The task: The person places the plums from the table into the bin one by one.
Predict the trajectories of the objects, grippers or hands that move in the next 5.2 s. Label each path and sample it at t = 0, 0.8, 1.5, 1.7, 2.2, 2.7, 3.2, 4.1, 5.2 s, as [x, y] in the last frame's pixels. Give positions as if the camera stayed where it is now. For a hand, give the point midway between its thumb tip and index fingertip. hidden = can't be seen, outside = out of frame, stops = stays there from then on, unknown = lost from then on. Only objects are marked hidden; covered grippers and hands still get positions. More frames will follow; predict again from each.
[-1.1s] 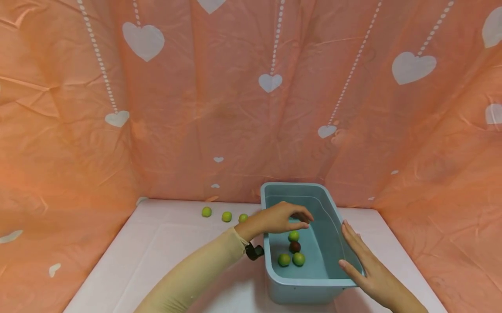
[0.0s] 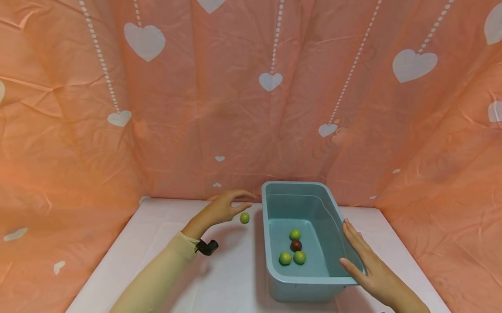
green plum: [208, 210] [208, 210] [208, 210] [208, 210] [209, 211] [208, 211] [209, 211] [225, 202] [268, 201]
left hand: [251, 203] [219, 205] [212, 204] [211, 205] [209, 209] [207, 210] [208, 211] [222, 203] [265, 202]

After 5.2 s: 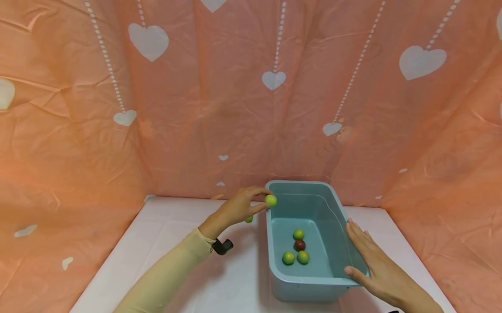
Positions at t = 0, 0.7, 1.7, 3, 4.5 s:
green plum: [271, 200] [298, 207] [304, 217] [284, 268] [284, 268]
left hand: [268, 202] [296, 209] [303, 220] [301, 227] [259, 191]

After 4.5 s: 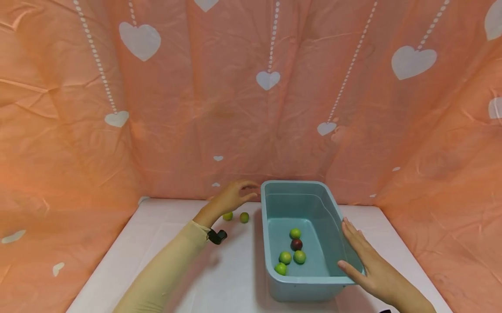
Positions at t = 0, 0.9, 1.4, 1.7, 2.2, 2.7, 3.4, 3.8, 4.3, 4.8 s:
green plum: [227, 216] [227, 216] [227, 216] [228, 214] [227, 214] [228, 214] [235, 204] [245, 200] [257, 193] [272, 196]
left hand: [255, 192] [227, 207] [228, 213] [228, 213] [226, 215] [226, 214] [235, 206] [244, 201] [255, 194] [270, 196]

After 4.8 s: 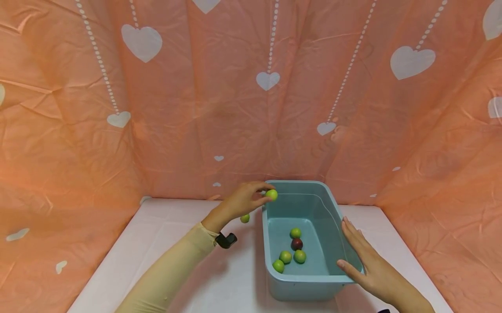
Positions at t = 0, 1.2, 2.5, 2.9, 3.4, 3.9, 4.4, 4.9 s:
green plum: [271, 195] [295, 214] [296, 231] [298, 237] [273, 218] stops
left hand: [270, 196] [295, 215] [295, 233] [297, 239] [299, 237] [306, 219] [294, 195] [267, 192]

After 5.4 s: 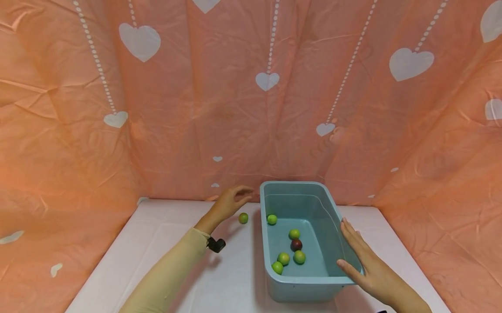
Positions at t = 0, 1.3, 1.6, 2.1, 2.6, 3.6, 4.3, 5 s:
green plum: [243, 218] [244, 218] [242, 217] [240, 212] [242, 203] [258, 186] [277, 191] [293, 200]
left hand: [250, 195] [243, 217] [241, 218] [239, 214] [242, 204] [256, 188] [276, 192] [291, 200]

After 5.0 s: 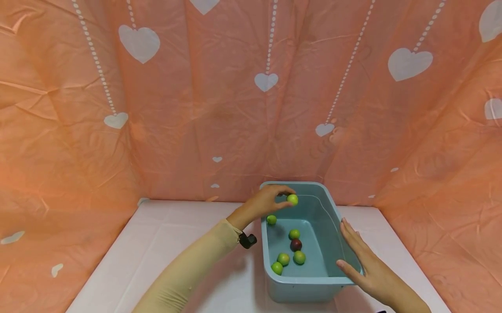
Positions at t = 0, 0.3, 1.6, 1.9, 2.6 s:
green plum: [293, 200] [296, 201] [301, 223] [298, 234] [294, 244]
left hand: [291, 201] [295, 203] [301, 226] [297, 236] [295, 239]

